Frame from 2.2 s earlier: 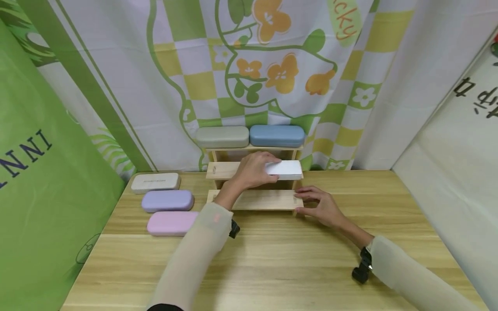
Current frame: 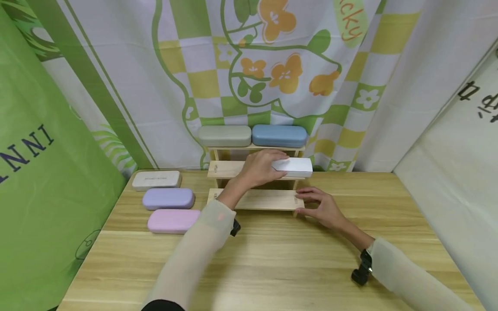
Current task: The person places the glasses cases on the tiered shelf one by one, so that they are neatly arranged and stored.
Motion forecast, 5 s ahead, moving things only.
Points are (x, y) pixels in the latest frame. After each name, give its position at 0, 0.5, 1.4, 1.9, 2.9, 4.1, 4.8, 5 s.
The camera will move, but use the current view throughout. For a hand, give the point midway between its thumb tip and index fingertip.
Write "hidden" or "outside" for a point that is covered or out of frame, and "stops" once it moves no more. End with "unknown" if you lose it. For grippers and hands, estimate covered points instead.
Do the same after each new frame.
left hand: (290, 165) (278, 172) (238, 187) (220, 197) (191, 213) (181, 219) stops

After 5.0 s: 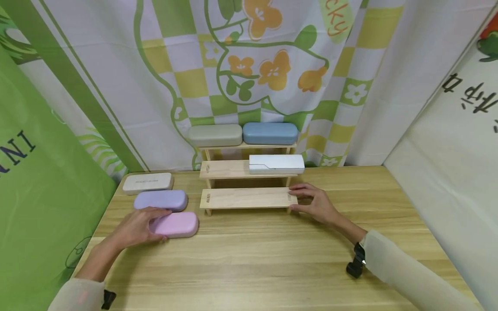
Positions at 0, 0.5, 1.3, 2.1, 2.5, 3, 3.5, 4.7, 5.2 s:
pink glasses case: (171, 225) (171, 226) (171, 226) (175, 209) (182, 199) (191, 188) (201, 181) (219, 168) (221, 167)
left hand: (174, 224) (173, 225) (173, 225) (175, 208) (181, 199) (192, 189) (200, 180) (219, 169) (222, 167)

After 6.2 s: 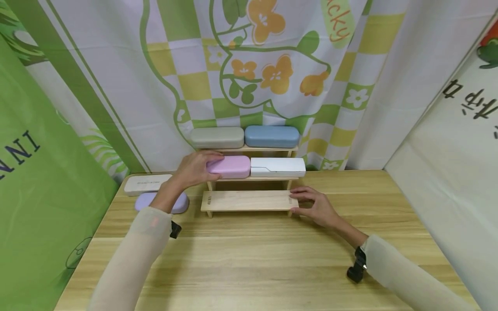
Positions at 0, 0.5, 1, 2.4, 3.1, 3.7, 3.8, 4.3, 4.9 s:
left hand: (227, 167) (225, 168) (212, 169) (172, 190) (167, 201) (166, 202) stops

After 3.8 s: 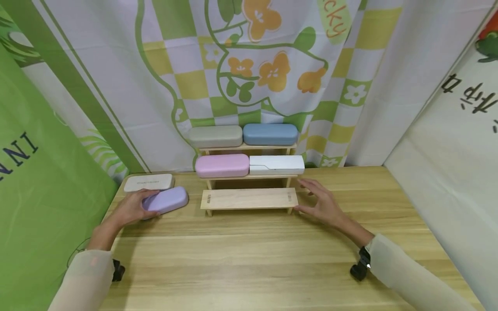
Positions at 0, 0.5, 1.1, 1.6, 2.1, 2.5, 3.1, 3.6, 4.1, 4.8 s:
lavender glasses case: (163, 200) (163, 202) (164, 205) (172, 204) (190, 202) (201, 202) (217, 204) (232, 202) (243, 199) (258, 198)
left hand: (165, 202) (164, 202) (164, 205) (170, 205) (189, 201) (199, 202) (214, 203) (230, 201) (241, 199) (256, 198)

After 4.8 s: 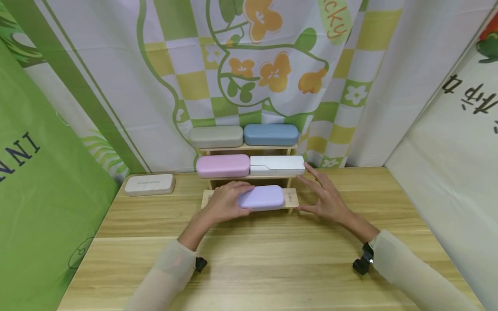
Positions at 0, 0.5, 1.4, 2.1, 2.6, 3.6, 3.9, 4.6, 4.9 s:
lavender glasses case: (258, 198) (265, 196) (276, 195) stops
left hand: (257, 198) (263, 196) (274, 194) (278, 194) (278, 195) (257, 195) (242, 193) (203, 182) (186, 179)

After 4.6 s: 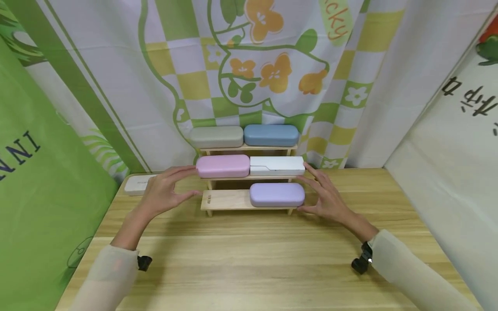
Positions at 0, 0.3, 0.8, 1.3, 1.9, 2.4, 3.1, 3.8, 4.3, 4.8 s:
beige glasses case with lettering: (146, 184) (146, 184) (146, 184) (146, 184) (150, 184) (151, 185) (152, 193) (158, 199) (165, 199) (176, 200)
left hand: (203, 182) (186, 178) (174, 178) (167, 182) (167, 184) (165, 185) (163, 192) (168, 197) (172, 198) (180, 199)

